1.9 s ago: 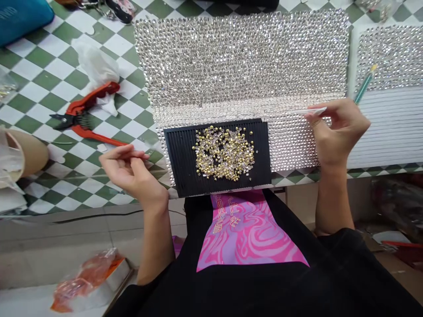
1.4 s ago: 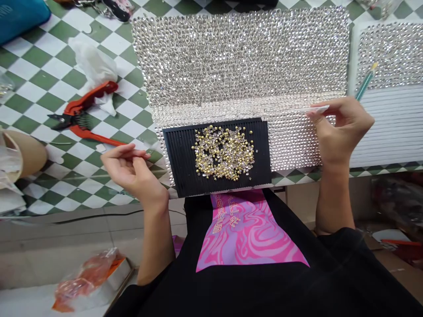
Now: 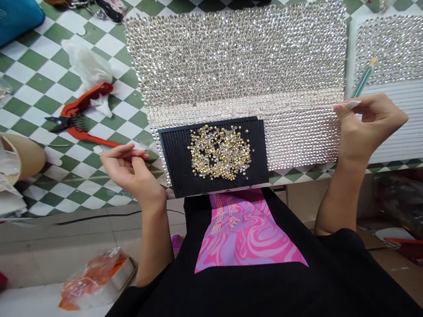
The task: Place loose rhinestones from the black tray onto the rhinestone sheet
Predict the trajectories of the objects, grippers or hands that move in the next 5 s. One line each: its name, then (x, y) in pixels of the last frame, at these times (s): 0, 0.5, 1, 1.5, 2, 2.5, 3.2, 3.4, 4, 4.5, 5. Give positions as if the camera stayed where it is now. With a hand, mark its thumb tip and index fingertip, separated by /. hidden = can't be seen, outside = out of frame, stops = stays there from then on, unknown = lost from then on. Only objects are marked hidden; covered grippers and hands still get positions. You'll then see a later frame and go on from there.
small clear plastic glue cone: (344, 105) (355, 104) (363, 104) (375, 106) (407, 109) (328, 140) (210, 187) (155, 172) (162, 184) (156, 187) (131, 198)
black ridged tray of rhinestones: (215, 155) (215, 155) (215, 155) (215, 155) (215, 155) (215, 155) (215, 155) (215, 155) (219, 159) (215, 162) (173, 156)
left hand: (140, 158)/(128, 149) (140, 159)/(129, 148) (141, 158)/(129, 149) (140, 158)/(129, 148) (142, 155)/(137, 146) (135, 164)/(127, 148) (209, 188)/(217, 185) (151, 174)/(163, 171) (160, 182)/(171, 183) (152, 183)/(164, 182) (122, 193)/(131, 198)
right hand: (337, 106)/(341, 104) (351, 105)/(351, 104) (357, 102)/(360, 107) (361, 102)/(374, 110) (418, 102)/(402, 110) (324, 145)/(326, 131) (213, 199)/(215, 159) (244, 181)/(240, 170) (260, 179)/(274, 151) (258, 182)/(267, 157) (219, 157)/(218, 122)

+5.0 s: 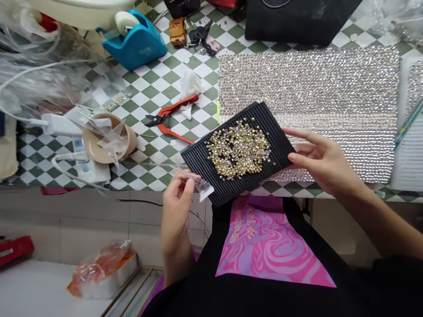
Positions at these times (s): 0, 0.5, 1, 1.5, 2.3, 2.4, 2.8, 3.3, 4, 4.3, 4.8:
small clear plastic glue cone: (197, 182) (178, 187) (178, 184) (191, 183) (194, 184) (194, 186) (198, 189) (223, 176) (241, 164) (245, 163) (243, 167)
black ridged tray of rhinestones: (239, 152) (198, 141) (183, 138) (191, 136) stops
left hand: (193, 177)/(195, 183) (171, 182)/(174, 188) (168, 178)/(173, 182) (182, 177)/(185, 180) (187, 179)/(190, 182) (188, 180)/(190, 184) (189, 183)/(196, 184) (220, 170)/(225, 174) (237, 173)/(233, 168) (245, 181)/(244, 174) (239, 166)/(236, 164)
right hand: (285, 156)/(281, 129) (233, 121)/(221, 107) (193, 91)/(206, 101) (190, 87)/(192, 83) (190, 86)/(192, 82) (190, 85)/(194, 81) (220, 101)/(220, 106) (237, 198)/(232, 195) (246, 185)/(244, 178) (248, 179)/(249, 174) (245, 178)/(249, 169)

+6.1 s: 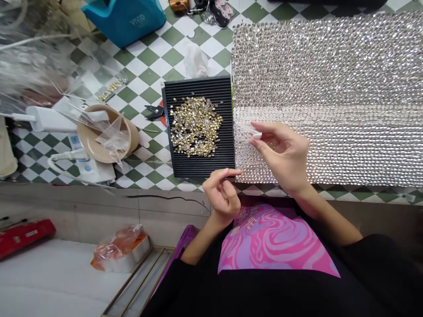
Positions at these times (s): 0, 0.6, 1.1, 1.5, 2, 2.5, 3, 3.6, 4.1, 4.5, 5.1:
small clear plastic glue cone: (251, 132) (245, 129) (245, 129) (245, 129) (248, 130) (253, 129) (259, 129) (266, 129) (271, 129) (278, 129) (287, 130)
left hand: (229, 183)/(227, 172) (231, 180)/(234, 174) (231, 178)/(237, 174) (231, 178)/(238, 174) (232, 178)/(238, 173) (232, 177)/(238, 173) (232, 177)/(238, 171) stops
right hand: (250, 140)/(251, 125) (249, 132)/(245, 132) (248, 131)/(247, 136) (249, 131)/(248, 138) (252, 129)/(254, 140) (257, 128)/(260, 141) (262, 130)/(264, 140) (270, 128)/(272, 141) (276, 129)/(278, 141) (281, 128)/(283, 141) (290, 129)/(290, 143)

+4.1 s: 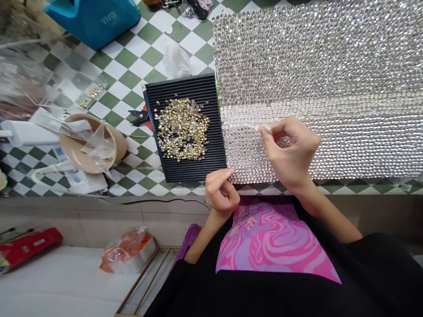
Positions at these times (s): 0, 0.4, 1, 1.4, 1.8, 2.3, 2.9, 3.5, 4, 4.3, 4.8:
small clear plastic glue cone: (260, 128) (267, 128) (277, 128) (288, 127) (311, 126) (276, 123) (273, 123) (278, 124) (288, 124) (301, 129) (302, 150)
left hand: (225, 179)/(230, 173) (225, 178)/(230, 174) (225, 178)/(230, 172) (224, 178)/(231, 172) (227, 178)/(234, 172) (226, 178)/(232, 172) (225, 178)/(231, 172) (225, 178)/(231, 172) (226, 177)/(231, 171) (227, 180)/(233, 174) (297, 176)/(297, 161)
right hand: (265, 127)/(268, 141) (270, 127)/(273, 140) (279, 127)/(281, 141) (290, 126)/(292, 139) (307, 130)/(311, 129) (277, 128)/(274, 122) (275, 124)/(272, 132) (280, 125)/(279, 136) (292, 123)/(292, 137) (301, 133)/(297, 130) (302, 160)/(296, 136)

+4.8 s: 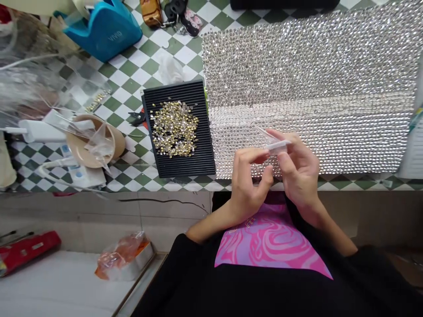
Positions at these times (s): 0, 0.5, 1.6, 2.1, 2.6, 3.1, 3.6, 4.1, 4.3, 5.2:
small clear plastic glue cone: (274, 144) (287, 154) (294, 143) (294, 145) (287, 159) (285, 160) (287, 147) (296, 146) (296, 150) (301, 149)
left hand: (271, 168)/(270, 154) (283, 161)/(281, 160) (293, 169)/(297, 160) (287, 167)/(290, 162) (289, 168)/(283, 168) (290, 162)/(276, 161) (290, 161)/(275, 154) (292, 169)/(291, 166) (297, 169)/(290, 166) (299, 169)/(296, 166)
right hand: (275, 153)/(269, 132) (282, 164)/(285, 128) (296, 172)/(297, 163) (291, 170)/(294, 165) (290, 167)/(298, 153) (287, 163)/(288, 159) (287, 170)/(288, 167) (295, 166)/(299, 165) (294, 166)/(299, 165) (302, 163)/(305, 166)

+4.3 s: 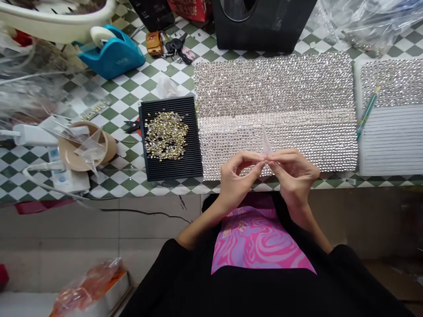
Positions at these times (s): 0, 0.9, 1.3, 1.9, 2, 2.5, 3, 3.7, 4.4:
small clear plastic glue cone: (266, 149) (270, 148) (270, 148) (270, 147) (269, 147) (271, 143) (273, 145) (265, 144) (250, 130)
left hand: (268, 164)/(263, 163) (270, 165)/(268, 162) (272, 159)/(268, 159) (271, 154)/(259, 142) (271, 152)/(259, 142) (276, 152)/(263, 153) (278, 153)/(266, 153) (269, 146)/(259, 152) (252, 173)/(261, 165)
right hand: (267, 163)/(270, 161) (273, 160)/(274, 161) (273, 158)/(284, 156) (269, 153)/(280, 150) (267, 154)/(279, 149) (271, 155)/(273, 154) (272, 154)/(278, 154) (264, 151)/(264, 145) (250, 132)/(247, 131)

